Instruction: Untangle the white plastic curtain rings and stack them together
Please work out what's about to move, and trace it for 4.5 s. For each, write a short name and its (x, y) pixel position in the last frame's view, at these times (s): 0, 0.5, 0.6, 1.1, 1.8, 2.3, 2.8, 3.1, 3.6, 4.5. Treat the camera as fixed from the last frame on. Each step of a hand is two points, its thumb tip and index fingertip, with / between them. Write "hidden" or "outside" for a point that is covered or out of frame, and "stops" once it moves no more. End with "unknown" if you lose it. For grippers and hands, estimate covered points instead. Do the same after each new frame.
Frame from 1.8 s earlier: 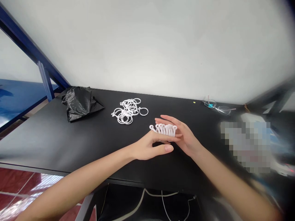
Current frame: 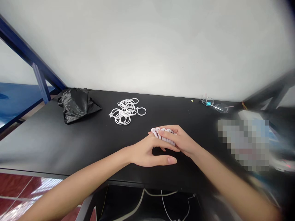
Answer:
stacked bunch of white curtain rings: (164, 136) (165, 137) (165, 138) (164, 138) (167, 143) (170, 134) (163, 137) (160, 143) (154, 132) (161, 138)
left hand: (177, 163)/(183, 157) (168, 150)/(184, 157) (168, 152)/(184, 155) (172, 160)/(184, 153) (172, 146)/(180, 151) (165, 132)/(166, 121) (168, 136)/(168, 145) (165, 153)/(166, 160) (165, 138)/(166, 140) (169, 149)/(163, 152)
right hand: (158, 131)/(151, 134) (158, 130)/(153, 134) (157, 133)/(152, 133) (156, 133)/(152, 134) (156, 130)/(152, 133) (160, 121)/(159, 122) (159, 126)/(155, 128) (153, 137)/(149, 136) (163, 129)/(168, 125) (150, 143)/(149, 133)

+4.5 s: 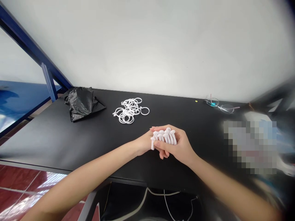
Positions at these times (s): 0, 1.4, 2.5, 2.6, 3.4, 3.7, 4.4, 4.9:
stacked bunch of white curtain rings: (164, 138) (164, 138) (157, 133) (157, 133) (158, 136) (158, 139) (159, 136) (159, 136)
left hand: (173, 149)/(166, 152) (174, 146)/(173, 150) (170, 136)/(172, 133) (168, 140)/(168, 138) (160, 140)/(162, 139) (160, 143)/(160, 142) (163, 142)/(160, 143) (158, 139)/(151, 141)
right hand: (154, 142)/(153, 132) (175, 119)/(167, 113) (158, 136)/(158, 140) (157, 137)/(159, 142) (161, 131)/(160, 143) (159, 135)/(156, 148) (161, 139)/(152, 146) (158, 135)/(157, 145)

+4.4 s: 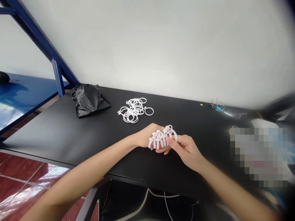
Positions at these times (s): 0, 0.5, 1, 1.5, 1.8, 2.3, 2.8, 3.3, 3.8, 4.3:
stacked bunch of white curtain rings: (163, 138) (163, 137) (168, 137) (167, 134) (167, 133) (169, 135) (169, 132) (172, 128) (173, 124) (147, 103)
left hand: (167, 144)/(164, 144) (161, 141)/(154, 142) (165, 143)/(156, 144) (166, 140)/(165, 139) (159, 134)/(157, 139) (160, 138)/(158, 144) (163, 134)/(169, 130) (161, 128)/(157, 134) (164, 129)/(156, 129) (118, 91)/(123, 95)
right hand: (165, 140)/(156, 148) (162, 136)/(161, 146) (166, 142)/(165, 154) (159, 143)/(160, 146) (162, 138)/(161, 142) (163, 141)/(167, 153) (159, 141)/(160, 142) (168, 131)/(168, 140) (169, 128)/(167, 132) (142, 111)/(146, 113)

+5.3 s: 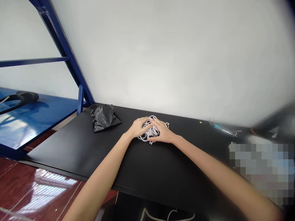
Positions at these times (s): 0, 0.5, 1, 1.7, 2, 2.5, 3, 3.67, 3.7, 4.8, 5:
tangled pile of white curtain rings: (150, 130) (170, 142) (177, 144) (178, 138) stops
white plastic curtain ring: hidden hidden hidden (186, 149) (187, 145) (184, 143) (181, 137) (178, 136) (178, 136) (178, 135) (180, 137)
left hand: (152, 125)/(151, 120) (169, 136)/(169, 132) (169, 127)/(169, 127) (166, 126)/(166, 129) (170, 131)/(171, 133) (180, 144)/(182, 139) (180, 142)/(178, 144) (179, 135)/(178, 141) (179, 136)/(178, 141) (178, 137)/(179, 138) (180, 140)/(179, 132)
right hand: (148, 140)/(150, 119) (170, 147)/(170, 134) (183, 142)/(181, 133) (181, 151)/(182, 149) (185, 142)/(185, 144) (185, 142)/(184, 142) (187, 146)/(182, 139) (181, 149)/(181, 143) (180, 150)/(181, 143) (182, 151)/(184, 138) (182, 149)/(182, 143)

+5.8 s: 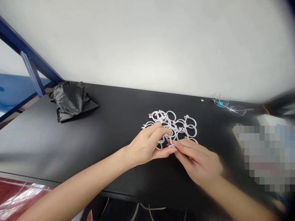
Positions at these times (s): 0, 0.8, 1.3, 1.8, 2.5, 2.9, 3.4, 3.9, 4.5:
white plastic curtain ring: (166, 142) (124, 112) stops
white plastic curtain ring: hidden (155, 147) (165, 139) (172, 130) (185, 125) (186, 127) (172, 132) (165, 132) (160, 140)
white plastic curtain ring: hidden hidden hidden (159, 143) (160, 133) (161, 141) stops
left hand: (177, 150)/(172, 137) (131, 112)/(124, 110) (163, 124)/(163, 123) (161, 135)/(167, 128) (159, 126)/(162, 123) (155, 121)/(158, 123) (173, 138)/(170, 133) (174, 141)/(163, 121) (176, 147)/(167, 142)
right hand: (176, 148)/(170, 145) (158, 155)/(155, 158) (173, 136)/(170, 140) (179, 130)/(175, 134) (192, 121)/(187, 127) (191, 122)/(184, 126) (178, 131)/(175, 124) (173, 141)/(171, 136) (172, 147)/(168, 149)

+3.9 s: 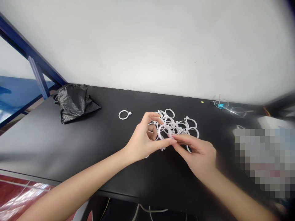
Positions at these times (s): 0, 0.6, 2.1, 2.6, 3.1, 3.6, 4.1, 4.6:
white plastic curtain ring: (164, 133) (159, 141) (118, 122) stops
white plastic curtain ring: (145, 155) hidden (142, 151) (163, 147) (169, 141) (165, 137) (163, 138) (125, 113)
left hand: (174, 142)/(163, 122) (175, 148)/(166, 143) (151, 144)/(147, 147) (172, 145)/(172, 142) (171, 152)/(173, 125) (168, 144)/(171, 129) (166, 143)/(168, 134) (128, 114)/(129, 110)
right hand: (173, 142)/(170, 137) (171, 148)/(168, 150) (174, 143)/(168, 141) (167, 150)/(168, 148) (173, 141)/(171, 135) (177, 141)/(174, 137) (176, 141)/(172, 141) (182, 135)/(178, 129)

